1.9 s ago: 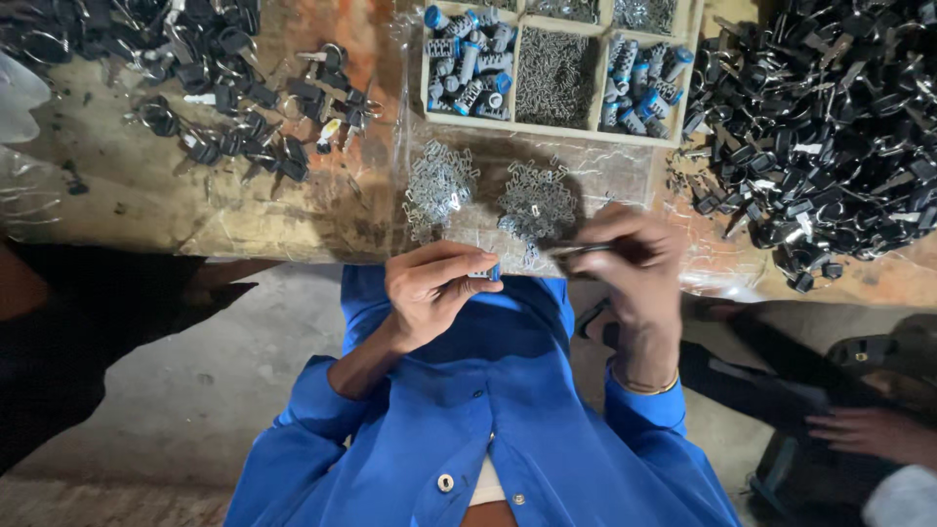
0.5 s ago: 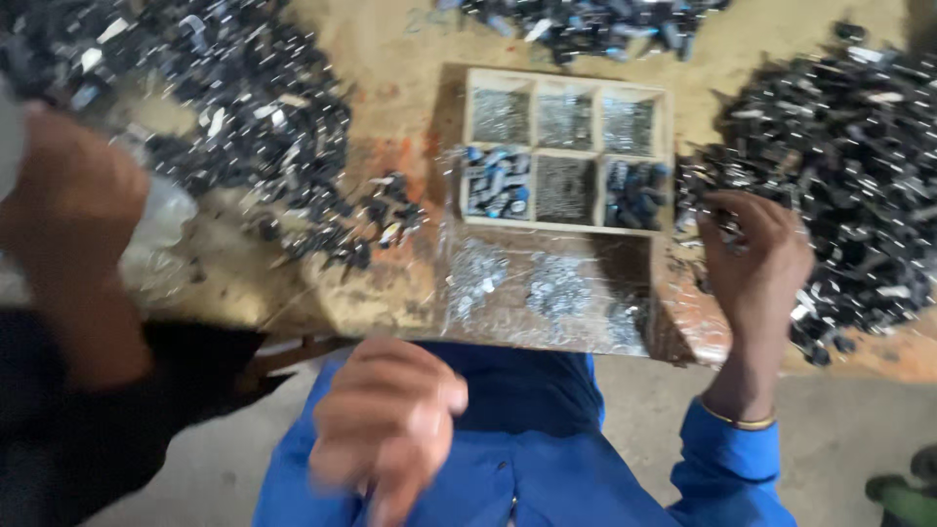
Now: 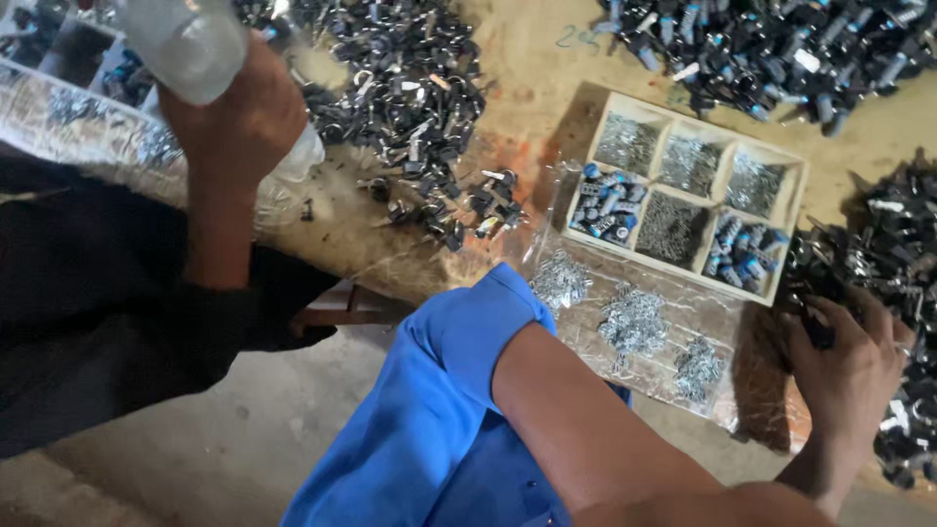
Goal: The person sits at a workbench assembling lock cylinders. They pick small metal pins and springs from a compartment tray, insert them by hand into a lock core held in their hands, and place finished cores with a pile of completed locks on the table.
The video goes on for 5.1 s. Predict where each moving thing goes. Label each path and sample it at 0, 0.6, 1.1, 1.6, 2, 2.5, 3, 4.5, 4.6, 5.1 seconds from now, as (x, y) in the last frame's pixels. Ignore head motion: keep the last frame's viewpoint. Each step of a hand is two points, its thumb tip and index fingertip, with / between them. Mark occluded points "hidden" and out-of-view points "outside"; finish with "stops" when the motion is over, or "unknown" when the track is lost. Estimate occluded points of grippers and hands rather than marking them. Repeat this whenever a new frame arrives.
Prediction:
blue-capped metal lock core: hidden hidden hidden (763, 241) (686, 235) (670, 215) (666, 199) (668, 209) stops
black-headed keys on a ring: hidden hidden hidden hidden (931, 347) (732, 290) hidden (719, 262) stops
right hand: (793, 317)/(813, 302) (802, 332)/(824, 313) (836, 332)/(856, 318) (820, 271)/(832, 266) (882, 333)/(891, 351) (728, 309)/(748, 296) (662, 230)/(675, 220) (685, 217)/(684, 196) (693, 213)/(694, 190) (703, 196)/(712, 189)

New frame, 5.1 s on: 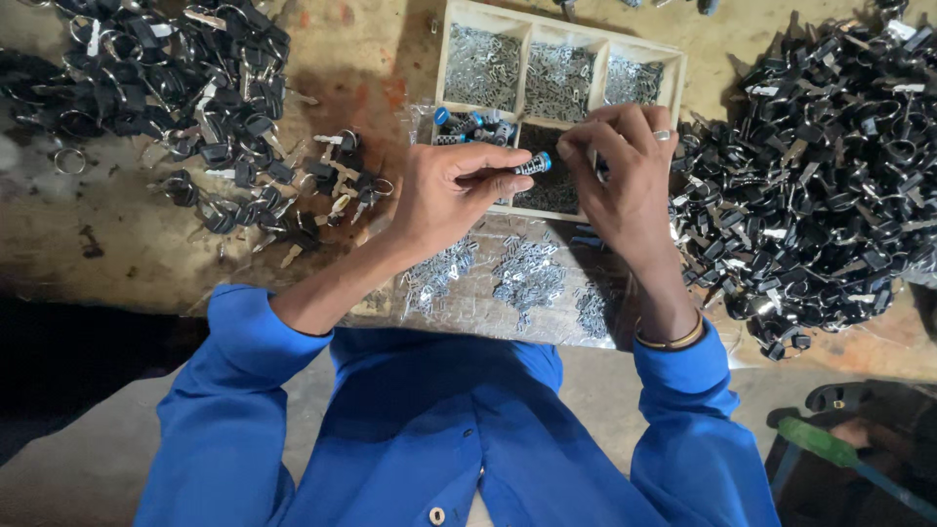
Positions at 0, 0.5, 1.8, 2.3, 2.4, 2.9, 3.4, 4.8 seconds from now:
left hand: (519, 179)/(524, 153) (522, 181)/(523, 159) (522, 182)/(524, 162) (518, 177)/(527, 151) (517, 176)/(526, 151) (520, 177)/(532, 154) (523, 183)/(525, 156) (522, 189)/(524, 172)
right hand: (564, 147)/(572, 138) (542, 169)/(540, 161) (534, 170)/(533, 162) (553, 163)/(553, 149) (548, 170)/(552, 158) (566, 144)/(575, 146) (548, 176)/(547, 160) (548, 181)/(546, 163)

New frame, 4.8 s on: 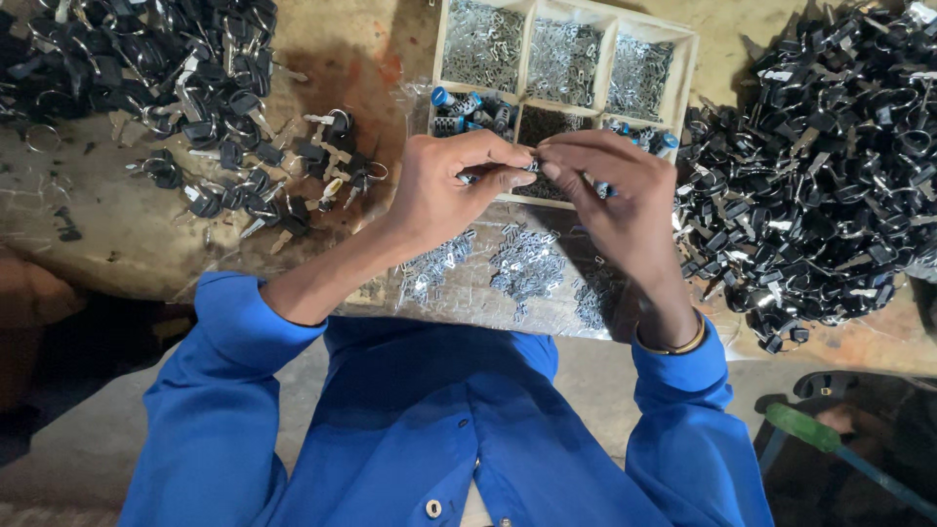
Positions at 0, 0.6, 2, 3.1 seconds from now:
blue-capped metal lock core: (531, 164) (538, 159) (532, 154) (463, 335)
left hand: (522, 175)/(524, 157) (518, 165)/(520, 155) (515, 165)/(515, 152) (456, 349)/(453, 324)
right hand: (549, 167)/(548, 148) (563, 143)/(561, 124) (637, 164)/(632, 135) (522, 363)/(522, 354)

